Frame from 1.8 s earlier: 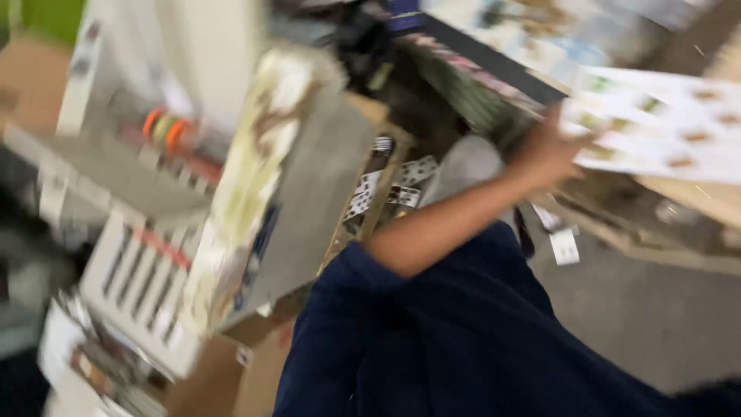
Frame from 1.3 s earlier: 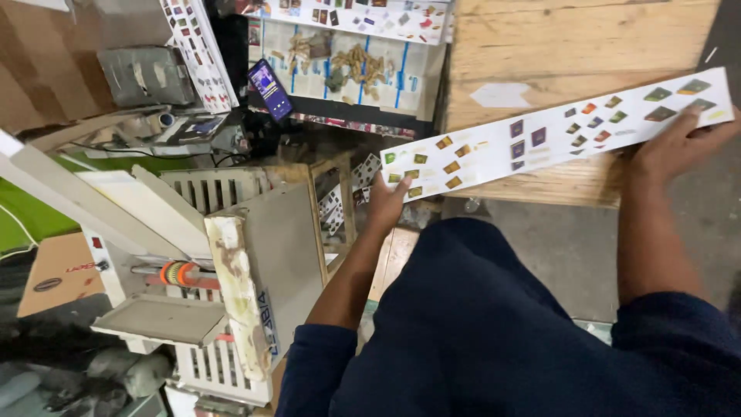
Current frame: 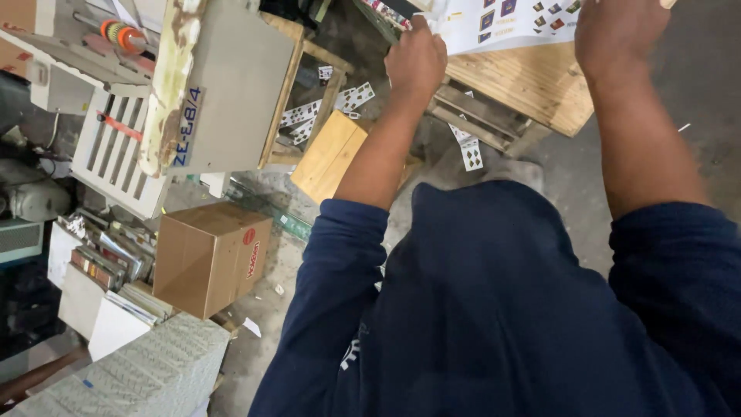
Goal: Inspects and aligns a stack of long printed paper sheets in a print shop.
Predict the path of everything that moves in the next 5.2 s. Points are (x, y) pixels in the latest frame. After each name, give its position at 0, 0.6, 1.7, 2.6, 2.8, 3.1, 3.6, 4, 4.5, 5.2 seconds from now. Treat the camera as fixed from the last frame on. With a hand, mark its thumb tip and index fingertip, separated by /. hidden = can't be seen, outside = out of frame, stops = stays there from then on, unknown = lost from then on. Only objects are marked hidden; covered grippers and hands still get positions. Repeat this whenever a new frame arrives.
stack of long printed paper sheets: (521, 21) (500, 16) outside outside outside (535, 18) (544, 17) outside outside outside
left hand: (434, 39)/(418, 29) (385, 40)/(376, 26) (393, 10)/outside (389, 14)/outside (382, 3)/outside (400, 2)/outside outside/(390, 1) (378, 21)/outside (387, 8)/outside (385, 15)/outside

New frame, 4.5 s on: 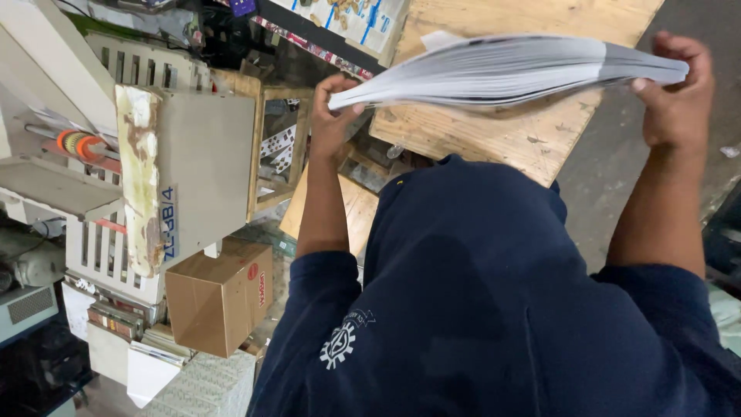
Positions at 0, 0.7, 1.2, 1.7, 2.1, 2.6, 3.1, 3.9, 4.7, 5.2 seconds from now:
stack of long printed paper sheets: (507, 70) (513, 77) (531, 48) (512, 51) (494, 46) (464, 73) (461, 59) (476, 52) (466, 52) (470, 50)
left hand: (362, 110)/(342, 79) (360, 112)/(348, 77) (400, 147)/(393, 146) (457, 171)/(453, 178) (469, 171)/(468, 181) (450, 212)/(435, 188) (452, 182)/(451, 164) (469, 127)/(453, 101) (472, 135)/(464, 109) (477, 119)/(474, 112)

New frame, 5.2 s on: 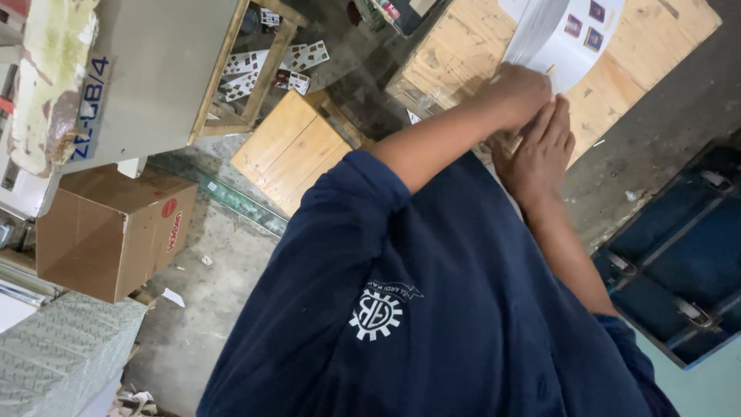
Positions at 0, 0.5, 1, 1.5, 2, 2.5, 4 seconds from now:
stack of long printed paper sheets: (567, 37) (567, 38) (559, 48) (554, 44) (556, 48) (547, 48) (533, 55)
left hand: (522, 113)/(523, 105) (522, 98)/(539, 68) (511, 118)/(529, 82) (516, 107)/(541, 54) (512, 133)/(533, 89) (512, 139)/(536, 80) (506, 115)/(528, 58)
right hand: (496, 139)/(552, 101) (515, 121)/(544, 77) (522, 144)/(544, 79) (524, 130)/(550, 66) (521, 157)/(536, 88) (509, 133)/(555, 85) (498, 135)/(540, 67)

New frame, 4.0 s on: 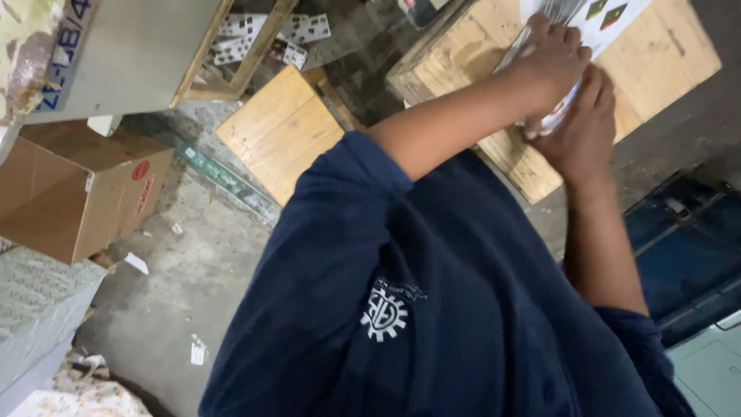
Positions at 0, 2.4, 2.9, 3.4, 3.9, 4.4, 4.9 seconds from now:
stack of long printed paper sheets: (573, 46) (546, 65) (556, 78) (566, 70) (576, 59) outside (539, 42)
left hand: (530, 108)/(564, 50) (524, 48)/(522, 39) (539, 73)/(561, 14) (549, 69)/(555, 19) (535, 61)/(543, 15) (554, 77)/(554, 15) (539, 42)/(509, 19)
right hand: (523, 127)/(582, 59) (533, 118)/(595, 24) (547, 132)/(600, 37) (561, 123)/(616, 30) (533, 148)/(562, 114) (544, 107)/(707, 40) (533, 142)/(622, 111)

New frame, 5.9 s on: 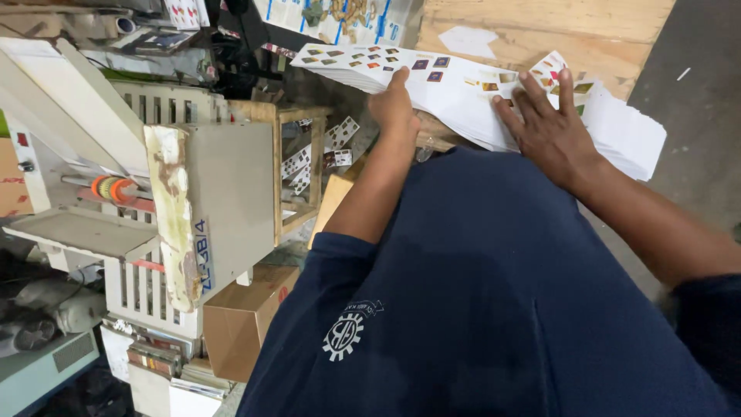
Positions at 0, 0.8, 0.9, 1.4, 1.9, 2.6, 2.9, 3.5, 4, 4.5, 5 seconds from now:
stack of long printed paper sheets: (475, 95) (499, 72) (497, 72) (504, 82) (509, 97) (502, 101) (494, 106) (557, 72) (539, 58) (538, 74) (555, 55)
left hand: (400, 73)/(398, 78) (459, 101)/(441, 42) (460, 85)/(452, 47) (450, 85)/(451, 69) (454, 114)/(457, 60) (445, 93)/(467, 59) (444, 89)/(466, 54) (394, 98)/(385, 75) (393, 76)/(380, 59) (421, 87)/(414, 67) (387, 81)/(390, 68)
right hand: (521, 136)/(501, 97) (524, 81)/(532, 55) (525, 83)/(535, 57) (634, 95)/(668, 43) (616, 96)/(677, 29) (598, 121)/(617, 64) (591, 130)/(596, 83) (685, 81)/(710, 53) (711, 69)/(699, 60) (673, 68)/(678, 52) (740, 62)/(731, 53)

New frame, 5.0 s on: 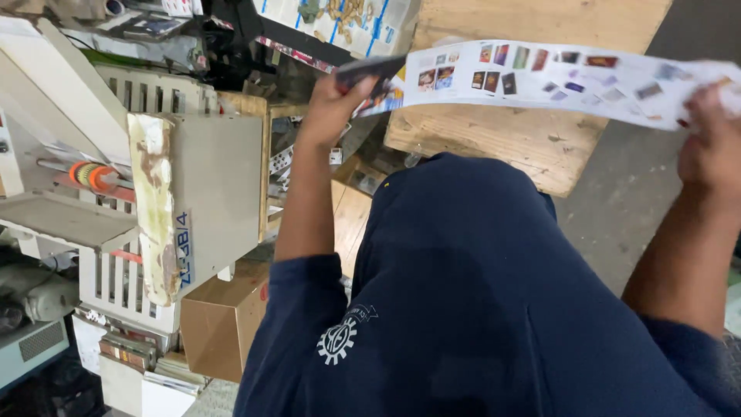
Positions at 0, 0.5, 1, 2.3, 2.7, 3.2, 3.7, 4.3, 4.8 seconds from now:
stack of long printed paper sheets: (535, 76) (516, 89) (525, 75) (516, 75) (496, 62) (517, 84) (525, 83) (549, 84) (548, 84)
left hand: (368, 90)/(372, 78) (376, 106)/(361, 65) (380, 101)/(363, 63) (370, 74)/(358, 32) (351, 71)/(346, 48) (374, 85)/(360, 33) (372, 91)/(353, 43) (376, 85)/(361, 45) (377, 88)/(364, 44)
right hand: (710, 96)/(704, 87) (630, 121)/(668, 82) (639, 112)/(665, 79) (616, 119)/(658, 74) (614, 105)/(637, 88) (624, 128)/(660, 87) (635, 132)/(672, 91) (662, 127)/(723, 87) (661, 133)/(716, 90)

